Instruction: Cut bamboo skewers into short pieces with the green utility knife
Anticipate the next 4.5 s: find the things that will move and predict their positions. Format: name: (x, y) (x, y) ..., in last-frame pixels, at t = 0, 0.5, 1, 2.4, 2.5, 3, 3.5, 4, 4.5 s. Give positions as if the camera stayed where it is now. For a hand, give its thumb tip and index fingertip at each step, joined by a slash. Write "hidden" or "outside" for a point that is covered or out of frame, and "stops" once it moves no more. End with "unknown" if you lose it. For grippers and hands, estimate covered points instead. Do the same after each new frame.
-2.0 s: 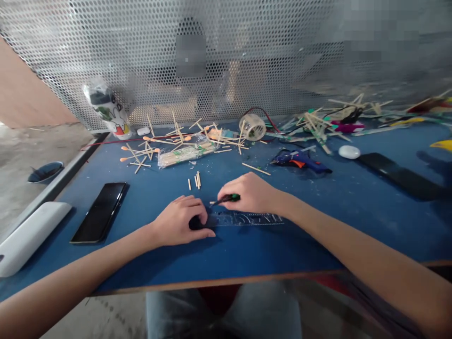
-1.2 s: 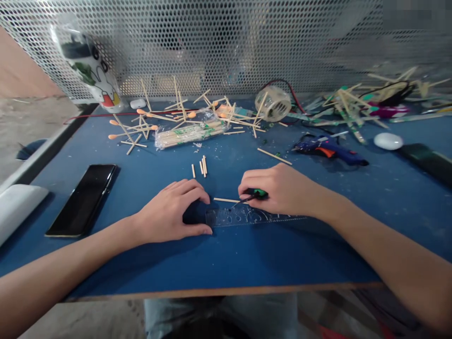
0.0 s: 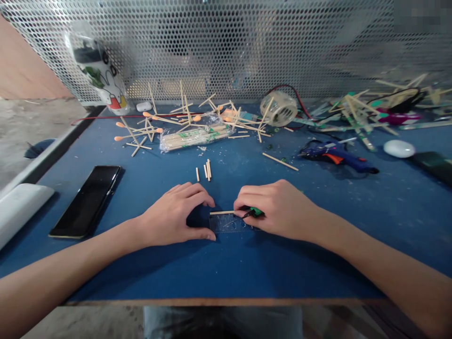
green utility knife: (255, 213) (271, 191) (261, 168) (284, 167) (305, 170) (445, 231) (373, 323) (271, 281) (259, 277)
bamboo skewer piece: (227, 213) (231, 212) (235, 211) (237, 212) (236, 212) (234, 214) (236, 213) stops
left hand: (216, 239)/(213, 209) (217, 243)/(216, 208) (220, 238)/(226, 210) (219, 235)/(226, 216) stops
right hand: (246, 212)/(243, 215) (248, 192)/(244, 187) (248, 176)/(262, 183) (279, 154)/(260, 157) (331, 117)/(280, 130) (435, 213)/(360, 181) (319, 300)/(293, 257) (261, 276)/(244, 250) (250, 274)/(233, 250)

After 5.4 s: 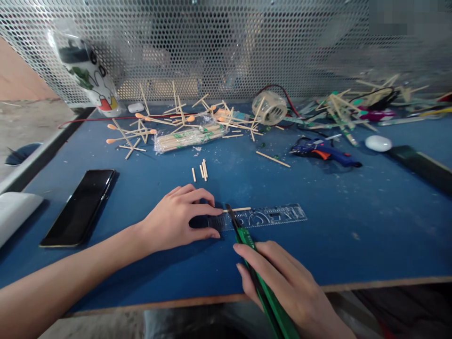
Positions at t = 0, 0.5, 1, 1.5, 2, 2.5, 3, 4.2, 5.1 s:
green utility knife: (260, 275) (258, 279) (257, 279) (257, 278) (257, 278) (256, 278) (254, 281) (255, 285) (251, 278)
left hand: (219, 234)/(222, 215) (219, 234)/(222, 215) (220, 233)/(222, 216) (219, 234)/(222, 216) (220, 234)/(222, 215) (220, 233)/(222, 215) (219, 234)/(223, 215) (227, 229)/(226, 216) (226, 229)/(225, 218)
right hand: (251, 268)/(233, 249) (246, 276)/(235, 258) (250, 274)/(235, 256) (249, 273)/(235, 256) (248, 272)/(234, 256) (249, 272)/(235, 256) (232, 290)/(232, 256) (232, 293)/(236, 264) (226, 295)/(233, 257)

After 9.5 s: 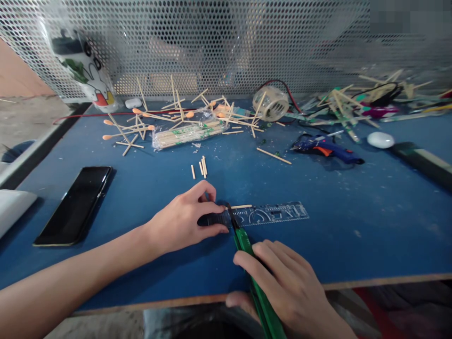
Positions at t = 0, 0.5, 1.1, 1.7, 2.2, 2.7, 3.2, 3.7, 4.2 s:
right hand: (229, 291)/(235, 260) (227, 291)/(235, 259) (229, 290)/(235, 258) (237, 281)/(236, 261) (229, 283)/(233, 253) (233, 281)/(235, 257) (233, 283)/(236, 259) (230, 283)/(235, 258) (227, 290)/(237, 261)

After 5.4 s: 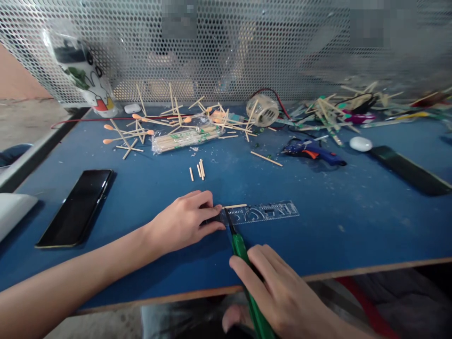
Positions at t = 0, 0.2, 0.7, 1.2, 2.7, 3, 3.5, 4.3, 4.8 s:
right hand: (222, 296)/(231, 255) (214, 291)/(230, 259) (209, 296)/(226, 254) (211, 294)/(227, 257) (217, 296)/(233, 262) (222, 297)/(236, 264) (219, 291)/(233, 260) (226, 286)/(234, 261) (221, 284)/(232, 257)

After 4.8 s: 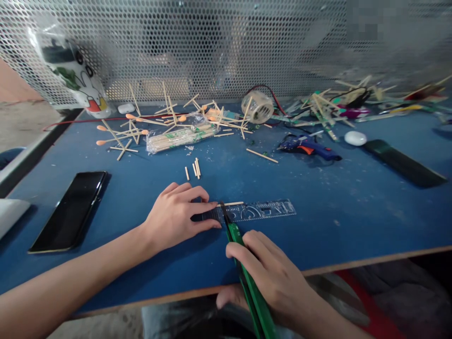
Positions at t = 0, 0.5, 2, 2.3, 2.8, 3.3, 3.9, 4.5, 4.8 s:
green utility knife: (246, 274) (246, 275) (239, 275) (236, 274) (236, 282) (241, 287) (242, 291) (238, 271) (287, 291)
right hand: (218, 283)/(228, 256) (219, 281)/(229, 255) (213, 287)/(223, 254) (215, 283)/(224, 253) (218, 272)/(221, 252) (205, 306)/(224, 264) (206, 304)/(225, 265) (207, 292)/(222, 257) (250, 295)/(252, 253)

